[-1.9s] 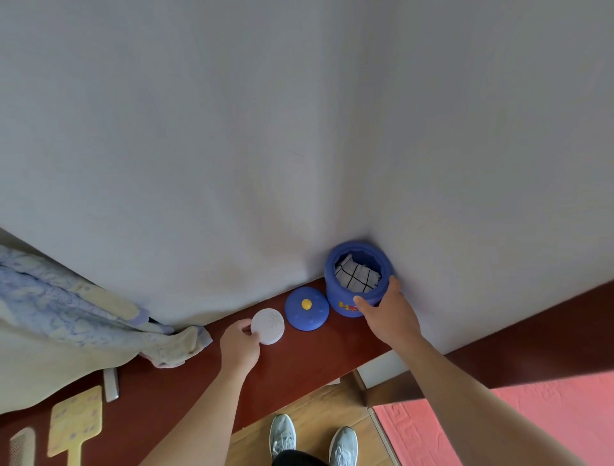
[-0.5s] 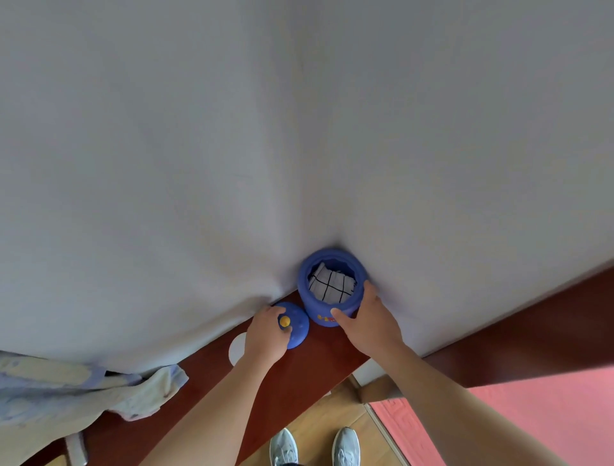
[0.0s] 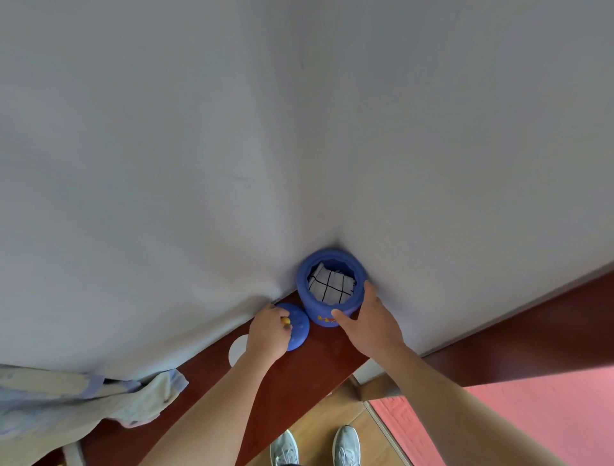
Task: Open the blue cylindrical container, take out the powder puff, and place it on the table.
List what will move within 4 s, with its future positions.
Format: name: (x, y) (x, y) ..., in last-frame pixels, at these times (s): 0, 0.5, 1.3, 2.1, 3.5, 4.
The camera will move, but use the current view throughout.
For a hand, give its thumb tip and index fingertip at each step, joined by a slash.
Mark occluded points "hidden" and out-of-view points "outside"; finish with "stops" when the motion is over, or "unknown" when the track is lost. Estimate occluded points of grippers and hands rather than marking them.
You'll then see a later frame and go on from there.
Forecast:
blue lid with yellow knob: (291, 326) (277, 318) (325, 280) (340, 280) stops
left hand: (283, 321)/(287, 317) (268, 314)/(272, 309) (314, 276)/(314, 280) (331, 277)/(330, 280) (332, 279)/(331, 277) (334, 273)/(331, 260)

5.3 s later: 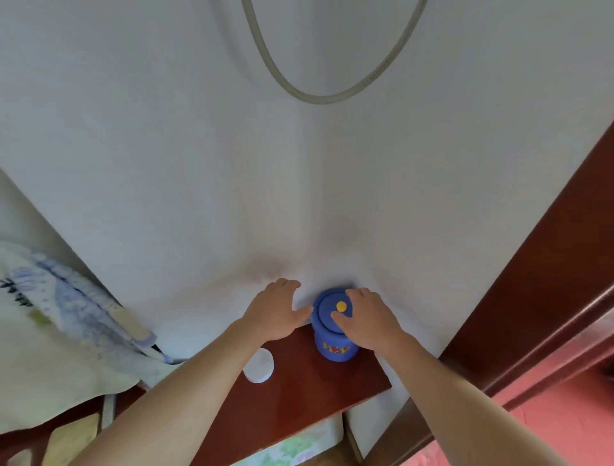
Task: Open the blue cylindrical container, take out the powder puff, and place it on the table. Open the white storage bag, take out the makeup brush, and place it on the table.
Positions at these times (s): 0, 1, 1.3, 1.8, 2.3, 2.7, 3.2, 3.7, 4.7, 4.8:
left hand: (310, 303)/(298, 278) (228, 368)/(227, 344) (229, 384)/(225, 358) (217, 451)/(204, 426) outside outside unknown
right hand: (334, 308)/(347, 287) (336, 362)/(345, 346) (349, 364)/(352, 346) (361, 387)/(366, 384) outside outside outside unknown

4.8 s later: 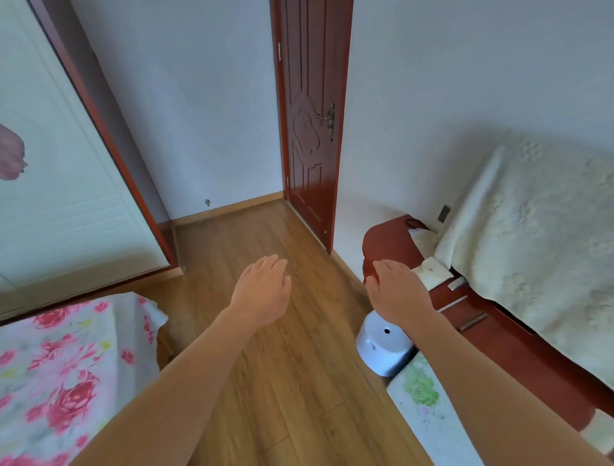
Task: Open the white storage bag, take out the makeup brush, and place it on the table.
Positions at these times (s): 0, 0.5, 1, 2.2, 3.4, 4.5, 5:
white storage bag with snap flap: (429, 275) (429, 275) (429, 275) (429, 275) (422, 274) (399, 223) (400, 212)
left hand: (287, 272)/(285, 256) (339, 223)/(339, 212) (378, 205)/(381, 199) (422, 260)/(420, 253) (421, 273)/(425, 269) (398, 221)/(408, 216) (400, 209)/(410, 204)
right hand: (372, 273)/(374, 275) (406, 241)/(411, 239) (437, 228)/(444, 228) (433, 268)/(446, 262) (432, 271)/(438, 265) (413, 216)/(418, 216) (416, 206)/(419, 202)

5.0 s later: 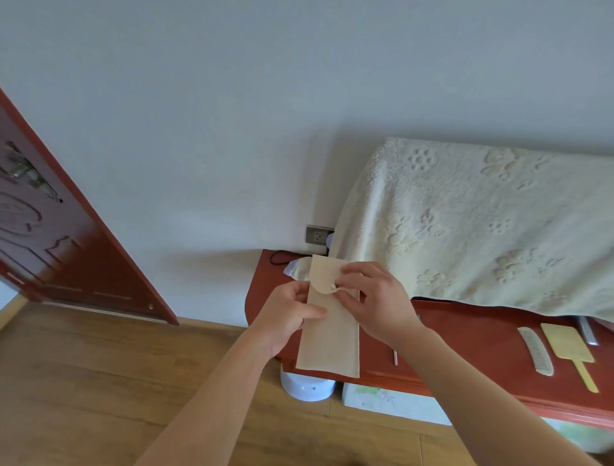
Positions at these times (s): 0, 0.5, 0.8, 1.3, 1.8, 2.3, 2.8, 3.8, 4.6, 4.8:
white storage bag with snap flap: (330, 318) (353, 310) (359, 310) (360, 301) (357, 300) (359, 298) (360, 299) (369, 308) stops
left hand: (326, 314)/(327, 291) (352, 312)/(350, 285) (354, 317)/(353, 288) (354, 316)/(352, 285) (352, 315)/(349, 283) (354, 313)/(352, 282) (359, 312)/(354, 282) (365, 322)/(362, 286) (361, 326)/(361, 290) (360, 326)/(360, 291)
right hand: (339, 291)/(339, 284) (363, 264)/(362, 260) (379, 237)/(379, 237) (384, 202)/(384, 208) (380, 201)/(380, 199) (382, 226)/(380, 208) (382, 246)/(374, 240) (386, 245)/(385, 246) (388, 242)/(384, 238) (386, 243)/(385, 241)

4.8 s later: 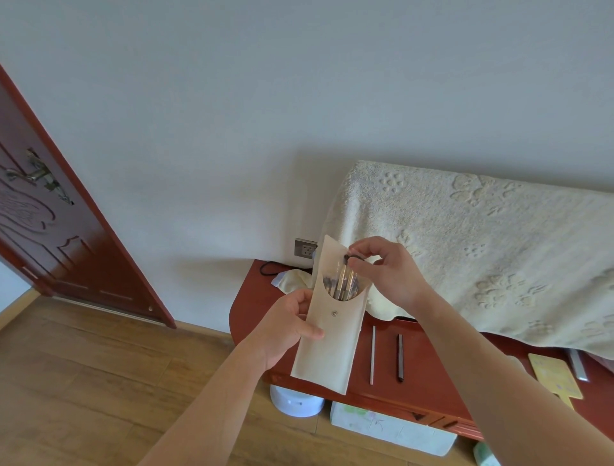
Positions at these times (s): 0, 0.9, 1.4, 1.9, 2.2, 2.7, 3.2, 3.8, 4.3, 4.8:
white storage bag with snap flap: (331, 325) (330, 328) (332, 328) (330, 325) (326, 320) (317, 318) (351, 321) (376, 336) (374, 337) (369, 336)
makeup brushes in clear sleeve: (346, 278) (347, 276) (351, 272) (357, 262) (362, 252) (384, 263) (420, 308) (442, 363) (435, 370) (426, 373)
left hand: (322, 338)/(326, 305) (322, 342)/(326, 309) (322, 342)/(328, 311) (323, 338)/(326, 308) (318, 334)/(321, 305) (308, 335)/(311, 309) (342, 338)/(344, 309) (367, 354)/(369, 327) (367, 356)/(366, 330) (364, 352)/(361, 328)
right hand: (349, 260)/(348, 257) (348, 255)/(349, 256) (354, 248)/(354, 250) (366, 225)/(365, 231) (377, 212)/(375, 217) (398, 222)/(396, 227) (429, 268)/(425, 272) (439, 330)/(440, 334) (433, 342)/(433, 346) (425, 341)/(423, 342)

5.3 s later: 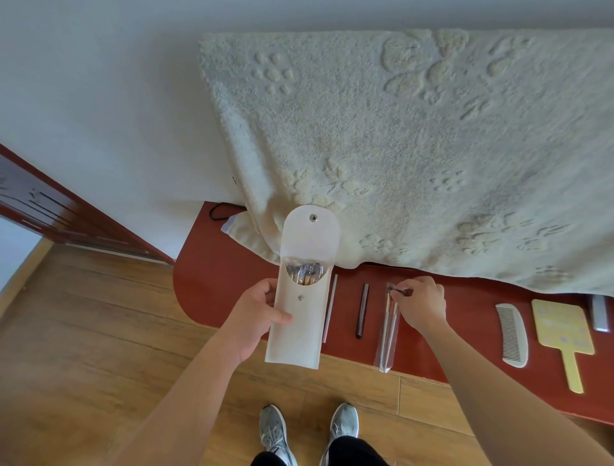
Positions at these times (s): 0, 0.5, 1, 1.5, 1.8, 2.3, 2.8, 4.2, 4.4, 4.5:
white storage bag with snap flap: (299, 304) (301, 304) (304, 303) (286, 310) (264, 313) (229, 322) (226, 318) (272, 307) stops
left hand: (289, 325)/(293, 295) (291, 323)/(294, 295) (292, 324)/(296, 292) (271, 333)/(280, 296) (245, 336)/(258, 298) (222, 334)/(241, 294) (214, 324)/(242, 281) (279, 280)/(279, 277) (280, 284)/(279, 283) (282, 284)/(281, 283)
right hand: (394, 289)/(395, 288) (395, 289)/(397, 281) (396, 281)/(405, 267) (378, 254)/(384, 238) (325, 223)/(331, 208) (263, 249)/(252, 245) (259, 289)/(248, 283) (381, 338)/(391, 309) stops

